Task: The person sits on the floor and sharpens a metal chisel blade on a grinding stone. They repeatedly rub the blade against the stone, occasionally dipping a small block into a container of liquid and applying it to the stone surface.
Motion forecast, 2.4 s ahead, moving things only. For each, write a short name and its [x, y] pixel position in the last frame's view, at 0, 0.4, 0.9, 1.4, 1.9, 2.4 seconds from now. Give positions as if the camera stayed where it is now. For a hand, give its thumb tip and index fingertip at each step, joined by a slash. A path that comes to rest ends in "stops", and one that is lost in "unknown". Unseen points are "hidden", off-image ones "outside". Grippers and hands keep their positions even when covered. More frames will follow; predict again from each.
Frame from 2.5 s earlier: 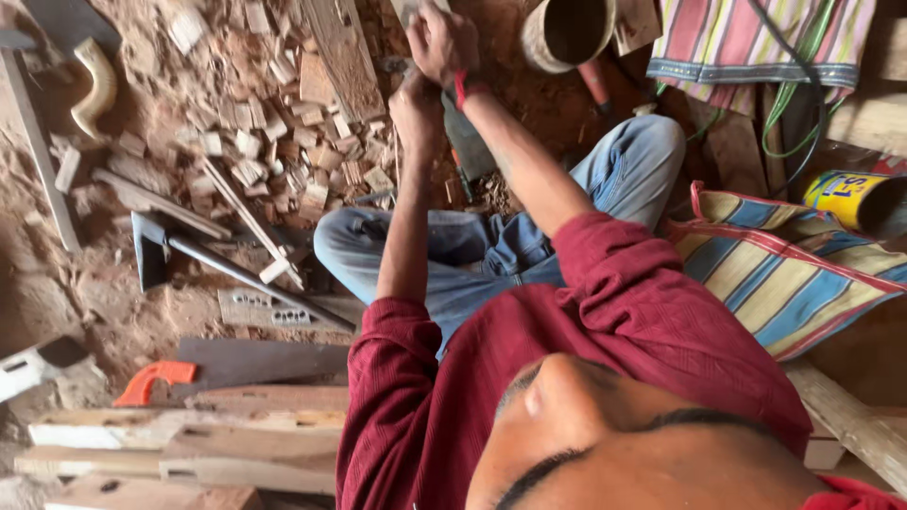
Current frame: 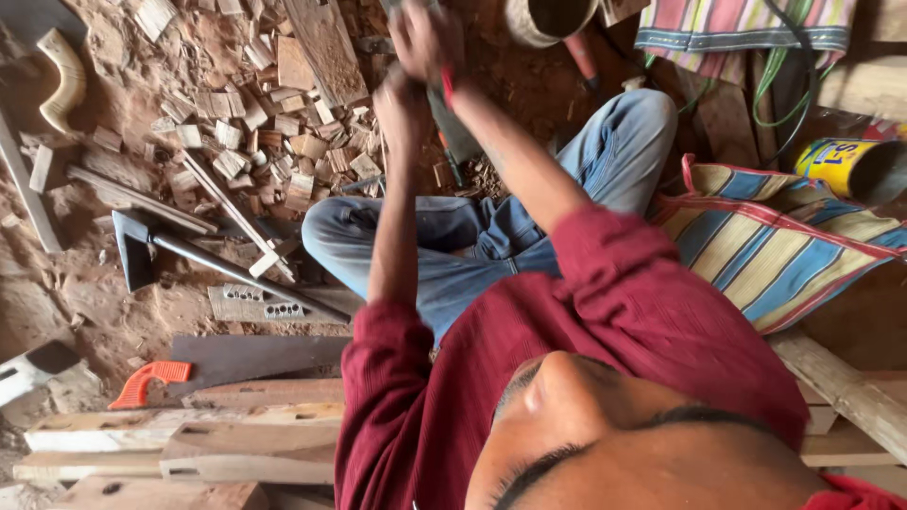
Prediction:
metal blade in a small sharpening holder: [411, 75] [397, 37] [407, 41] [410, 50] [421, 42] [419, 28]
left hand: [420, 76]/[422, 76] [415, 48]/[416, 47] [416, 50]/[422, 44] [418, 58]/[424, 55] [429, 41]/[426, 33] [430, 29]/[426, 22]

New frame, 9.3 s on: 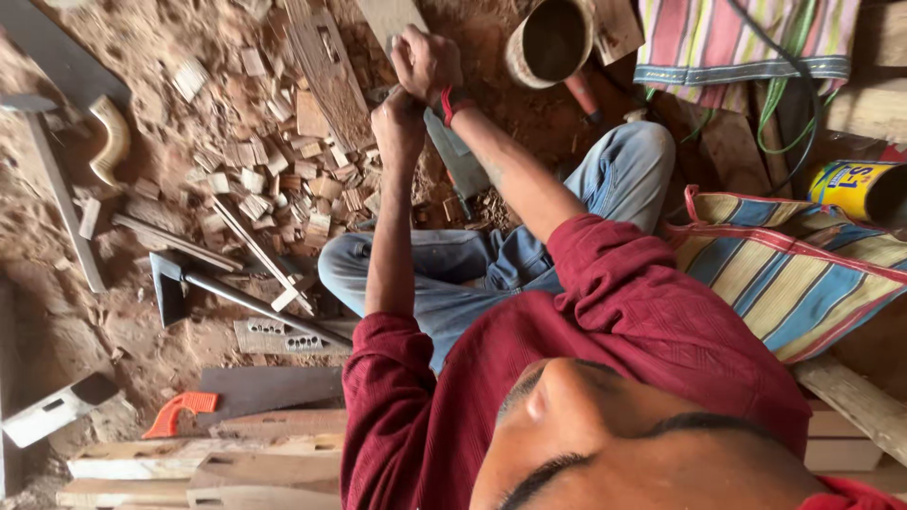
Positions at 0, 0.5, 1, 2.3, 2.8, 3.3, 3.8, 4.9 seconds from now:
metal blade in a small sharpening holder: [407, 96] [423, 99] [419, 95] [432, 104] [428, 114] [431, 111] [428, 105] [431, 103]
left hand: [422, 101]/[420, 106] [432, 106]/[435, 107] [426, 106]/[434, 104] [439, 109]/[447, 104] [440, 116]/[439, 109] [441, 113]/[445, 105] [439, 105]/[441, 101] [441, 105]/[443, 97]
right hand: [385, 36]/[397, 44] [400, 38]/[412, 47] [395, 34]/[409, 43] [409, 42]/[428, 55] [402, 51]/[415, 61] [402, 48]/[415, 52] [391, 31]/[407, 39] [410, 54]/[423, 63]

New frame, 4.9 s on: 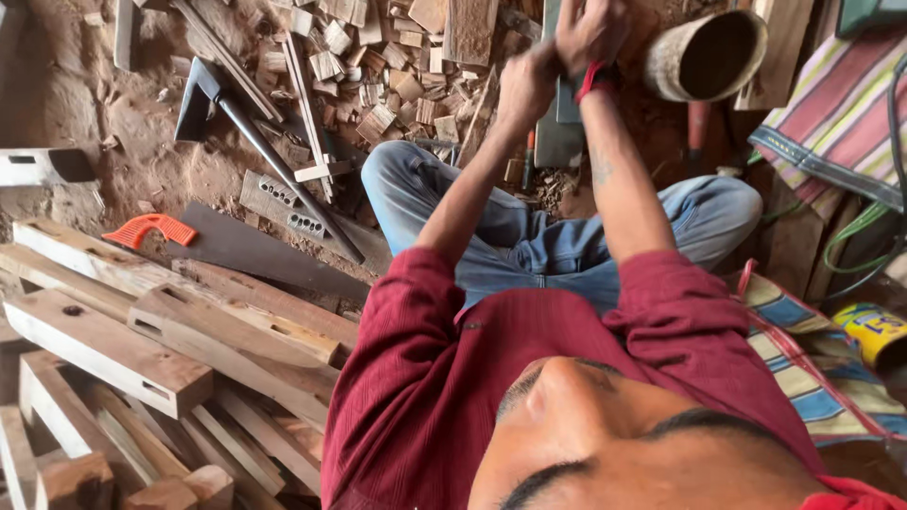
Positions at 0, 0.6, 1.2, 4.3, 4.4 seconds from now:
metal blade in a small sharpening holder: [553, 55] [552, 114] [553, 88] [524, 45] [525, 41]
left hand: [559, 63]/[565, 56] [558, 108]/[566, 100] [561, 90]/[565, 83] [532, 53]/[533, 48] [534, 42]/[537, 29]
right hand: outside/[570, 10] [573, 28]/[578, 43] [574, 7]/[580, 29] outside outside

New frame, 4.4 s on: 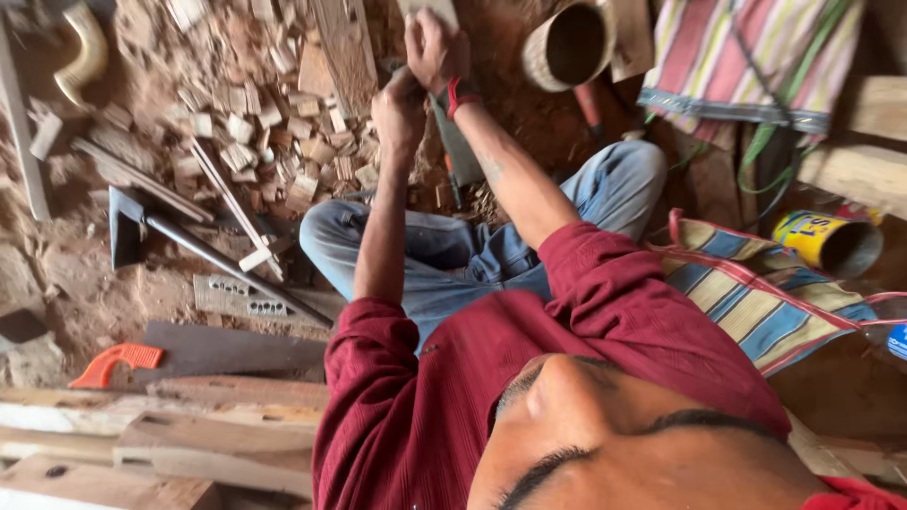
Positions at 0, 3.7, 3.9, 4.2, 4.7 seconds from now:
left hand: [421, 78]/[419, 66] [424, 160]/[425, 145] [431, 157]/[432, 143] [433, 150]/[432, 136] [440, 144]/[437, 129]

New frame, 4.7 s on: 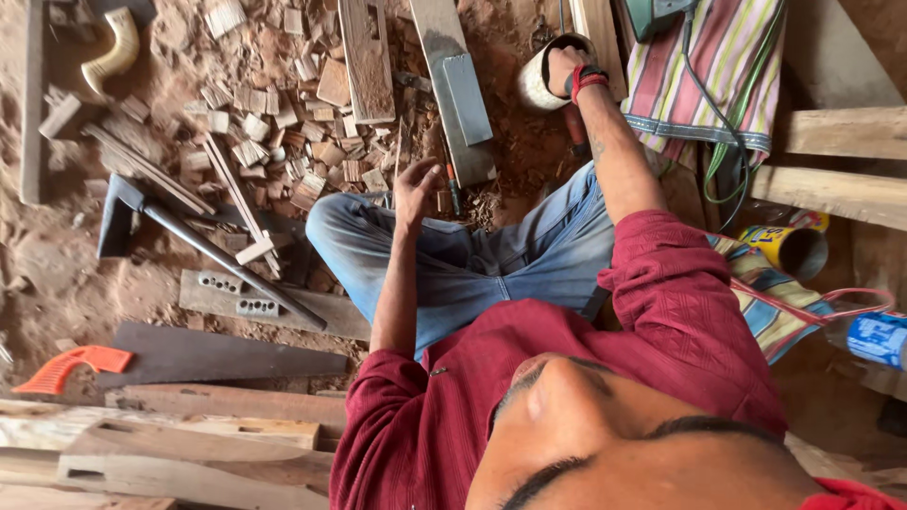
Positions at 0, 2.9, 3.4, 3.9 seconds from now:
left hand: [440, 163]/[436, 152] [445, 176]/[441, 165] stops

